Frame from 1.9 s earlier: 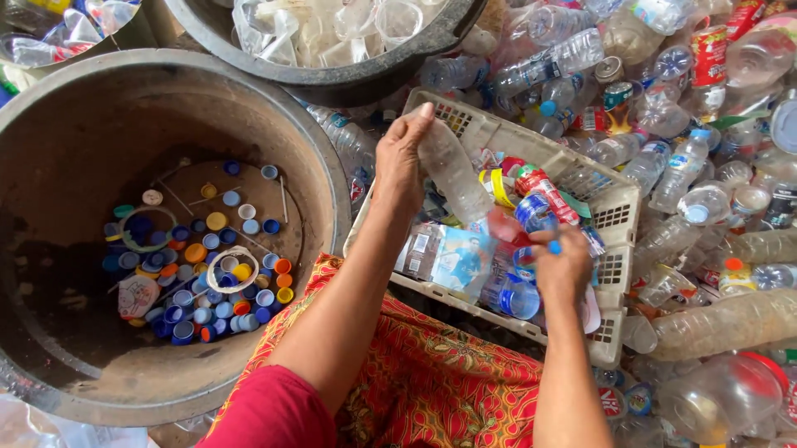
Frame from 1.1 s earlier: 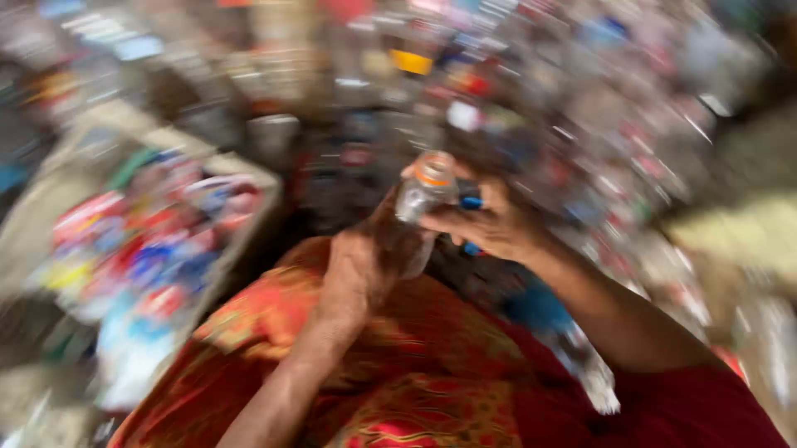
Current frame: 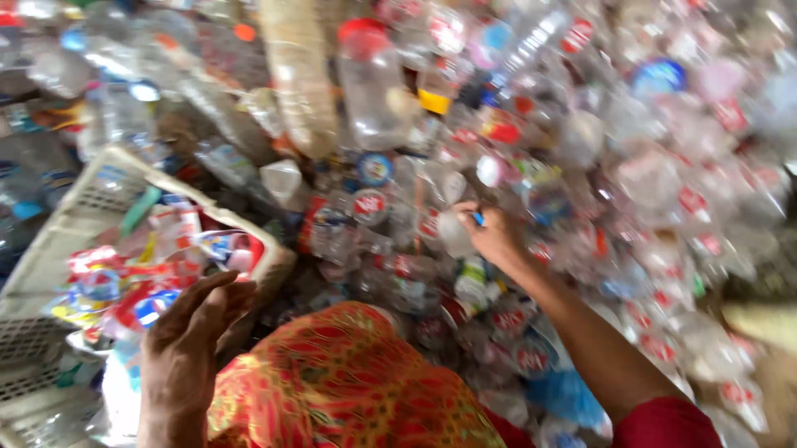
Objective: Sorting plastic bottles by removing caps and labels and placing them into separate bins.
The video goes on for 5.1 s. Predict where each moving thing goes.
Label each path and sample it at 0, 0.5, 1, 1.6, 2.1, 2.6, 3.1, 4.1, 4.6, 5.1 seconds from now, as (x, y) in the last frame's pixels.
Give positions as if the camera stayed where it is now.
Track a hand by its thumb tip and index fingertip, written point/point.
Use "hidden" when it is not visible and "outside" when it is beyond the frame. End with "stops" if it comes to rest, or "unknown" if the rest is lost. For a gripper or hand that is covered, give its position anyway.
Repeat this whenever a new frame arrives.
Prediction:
blue utility knife: (477, 219) (455, 171) (433, 123) (399, 203) (160, 307) (98, 352) (101, 392) (93, 363) (89, 349) (41, 336)
small pink-rimmed plastic cup: (491, 44) (450, 80) (405, 121) (350, 136) outside outside outside outside outside outside
left hand: (218, 301)/(233, 280) (122, 345)/(142, 328) (131, 317)/(152, 304) (189, 309)/(188, 280) outside outside outside outside outside (40, 375)/(26, 380)
right hand: (466, 219)/(462, 213) (483, 42)/(514, 1) (414, 131)/(417, 107) (378, 114)/(381, 150) (52, 274)/(96, 287) (16, 347)/(46, 335) outside outside (21, 354)/(26, 333) (62, 346)/(62, 346)

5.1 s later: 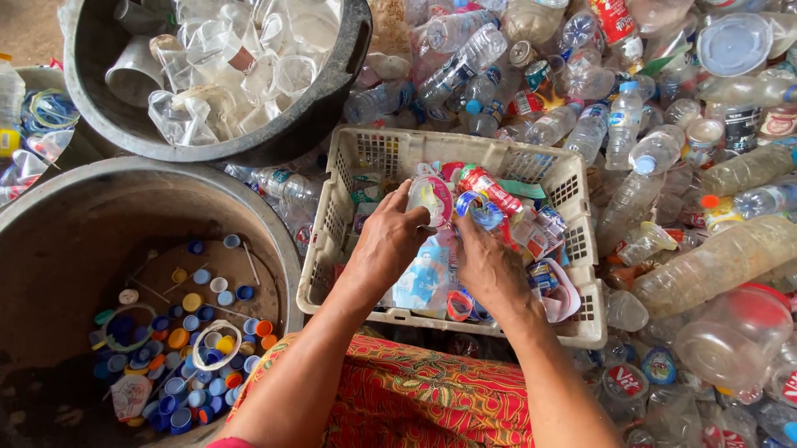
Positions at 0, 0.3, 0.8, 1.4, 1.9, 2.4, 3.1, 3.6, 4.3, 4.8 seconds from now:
blue utility knife: (463, 214) (495, 265) (474, 242) (477, 261) (518, 223) (383, 176) (522, 191) (623, 221) (609, 183) (599, 156)
small pink-rimmed plastic cup: (430, 203) (422, 210) (416, 222) (432, 213) (431, 216) (332, 137) hidden hidden hidden hidden
water bottle with blue cap and label: (623, 124) (623, 124) (623, 124) (623, 124) (623, 124) (623, 124) (623, 124) (623, 124) (623, 124) (640, 155)
left hand: (434, 229)/(429, 222) (426, 236)/(420, 228) (422, 248)/(417, 244) (429, 243)/(432, 229) (435, 248)/(435, 239) (315, 170)/(284, 134) (351, 173)/(348, 158) (440, 216)/(438, 209) (458, 216)/(461, 213) (419, 216)/(425, 211)
right hand: (464, 233)/(457, 229) (462, 241)/(451, 245) (459, 245)/(463, 231) (447, 232)/(453, 237) (498, 219)/(504, 214) (352, 142)/(358, 134) (505, 190)/(506, 192) (607, 217)/(641, 219) (764, 217)/(772, 195) (561, 149)/(573, 128)

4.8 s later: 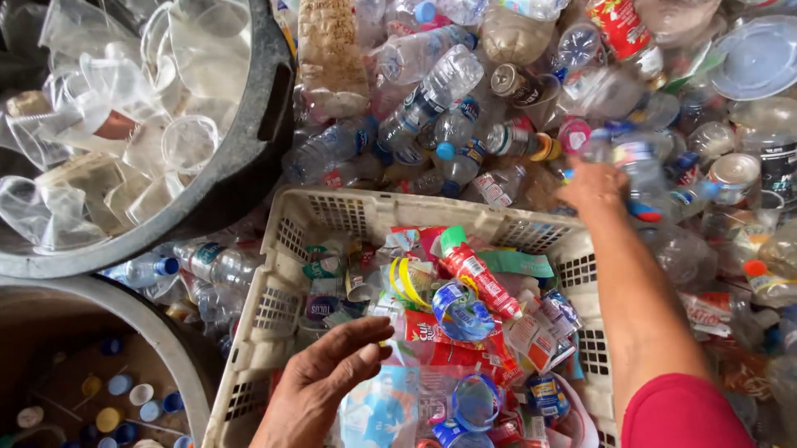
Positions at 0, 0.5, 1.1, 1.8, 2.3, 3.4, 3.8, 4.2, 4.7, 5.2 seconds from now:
blue utility knife: (610, 197) outside (443, 125) (788, 342) (644, 357) (499, 415) (476, 374) (467, 408) outside (412, 394)
wide clear plastic cup: hidden hidden hidden hidden hidden (350, 424) (331, 377) (313, 386) (344, 388) (341, 401)
water bottle with blue cap and label: (666, 205) (661, 247) (661, 247) hidden hidden hidden hidden hidden hidden hidden
left hand: (373, 356)/(387, 330) (383, 354)/(403, 332) (378, 372)/(405, 353) (341, 379)/(377, 357) (380, 395)/(408, 374) (319, 395)/(344, 341) (371, 353)/(380, 326) (376, 366)/(387, 354) (341, 359)/(353, 330) (354, 372)/(369, 341)
right hand: (563, 189)/(576, 161) (733, 208)/(756, 212) (413, 120)/(395, 99) (754, 336)/(714, 309) (656, 377)/(665, 372) (482, 374)/(468, 360) (429, 377)/(412, 339) (418, 376)/(405, 347) (412, 411)/(408, 373) (373, 378)/(386, 359)

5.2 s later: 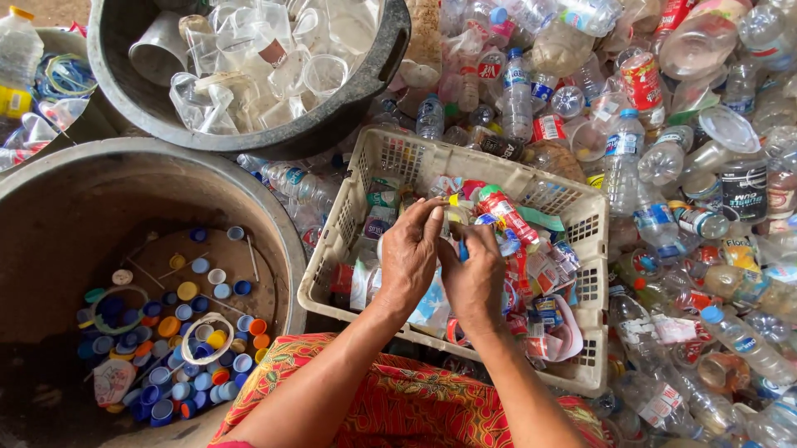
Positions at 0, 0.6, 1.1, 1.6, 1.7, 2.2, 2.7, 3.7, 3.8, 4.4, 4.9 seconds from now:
blue utility knife: (463, 251) (503, 291) (530, 285) (573, 271) (556, 279) (552, 309) (495, 261) (505, 285) (506, 283) (514, 270) (521, 259)
wide clear plastic cup: (417, 243) (466, 273) (454, 246) (496, 316) (482, 327) (444, 262) (432, 221) (461, 235) (462, 234) (456, 238) (467, 241)
white peeled seal film: hidden (475, 263) (533, 249) (537, 292) (523, 297) (501, 328) hidden hidden hidden hidden hidden
left hand: (440, 211)/(446, 203) (488, 315)/(481, 210) (465, 269)/(441, 186) (454, 249)/(474, 239) (473, 269)/(487, 259) (437, 228)/(432, 223) (436, 215)/(436, 206) (460, 274)/(462, 266) (460, 273)/(461, 264) (456, 279)/(458, 267) (472, 278)/(476, 264)
right hand: (438, 237)/(448, 226) (482, 243)/(483, 245) (544, 230)/(541, 233) (555, 258)/(546, 267) (528, 264)/(525, 274) (507, 302)/(508, 296) (466, 240)/(471, 234) (494, 283)/(493, 265) (496, 292)/(489, 281) (523, 285)/(520, 282) (512, 247)/(510, 257)

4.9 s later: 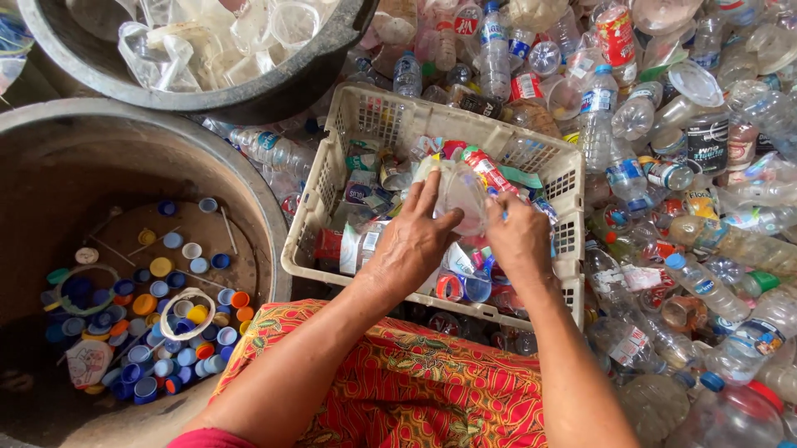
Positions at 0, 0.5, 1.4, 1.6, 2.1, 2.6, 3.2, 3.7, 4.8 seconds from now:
blue utility knife: (504, 214) hidden hidden hidden (494, 216) (502, 242) (494, 244) hidden hidden
wide clear plastic cup: (451, 199) (463, 206) (428, 212) (401, 186) (443, 218) (447, 198) (463, 186) (447, 184) (402, 196)
left hand: (456, 235)/(460, 220) (472, 252)/(478, 209) (412, 184)/(408, 178) (391, 161)/(384, 156) (447, 200)/(440, 184) (455, 207)/(436, 166) (457, 225)/(461, 188) (458, 229)/(457, 218) (450, 261)/(438, 247)
right hand: (495, 203)/(493, 213) (500, 200)/(500, 194) (452, 200)/(453, 207) (466, 214)/(465, 213) (465, 190)/(470, 183) (482, 206)/(492, 208) (478, 196)/(485, 196) (479, 232)/(468, 214) (476, 197)/(476, 200)

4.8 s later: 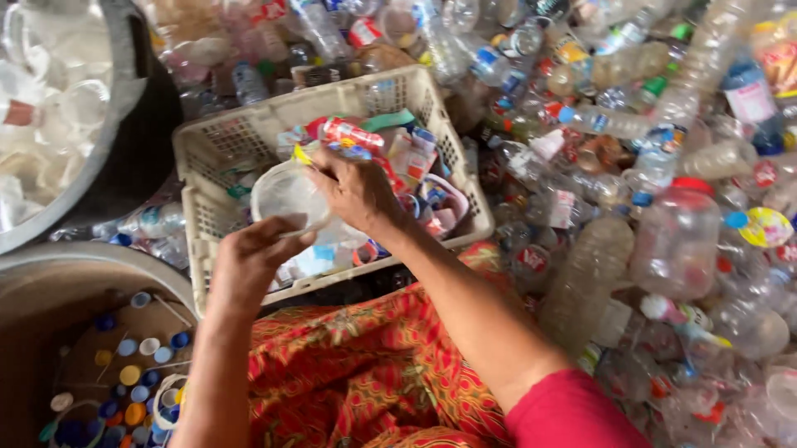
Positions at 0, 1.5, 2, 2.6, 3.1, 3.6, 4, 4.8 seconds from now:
blue utility knife: hidden (578, 209) (367, 188) (350, 219) (334, 248) (333, 177) (317, 197) (352, 184)
wide clear plastic cup: (291, 199) (183, 357) stops
plastic cup with red Vit seal: (532, 259) (523, 180) (229, 206) (259, 194) (231, 187) (282, 185) (293, 202) (292, 204)
left hand: (314, 241)/(304, 234) (395, 251)/(394, 217) (243, 180)/(252, 173) (284, 174)/(282, 172) (260, 174)/(253, 161) (314, 214)/(284, 164) (303, 224)/(305, 186) (325, 220)/(314, 191)
right hand: (309, 173)/(315, 174) (539, 186)/(544, 175) (362, 132)/(356, 152) (286, 191)/(289, 176) (301, 190)/(305, 192) (307, 182)/(293, 163) (282, 203)/(283, 207) (318, 200)/(323, 190)

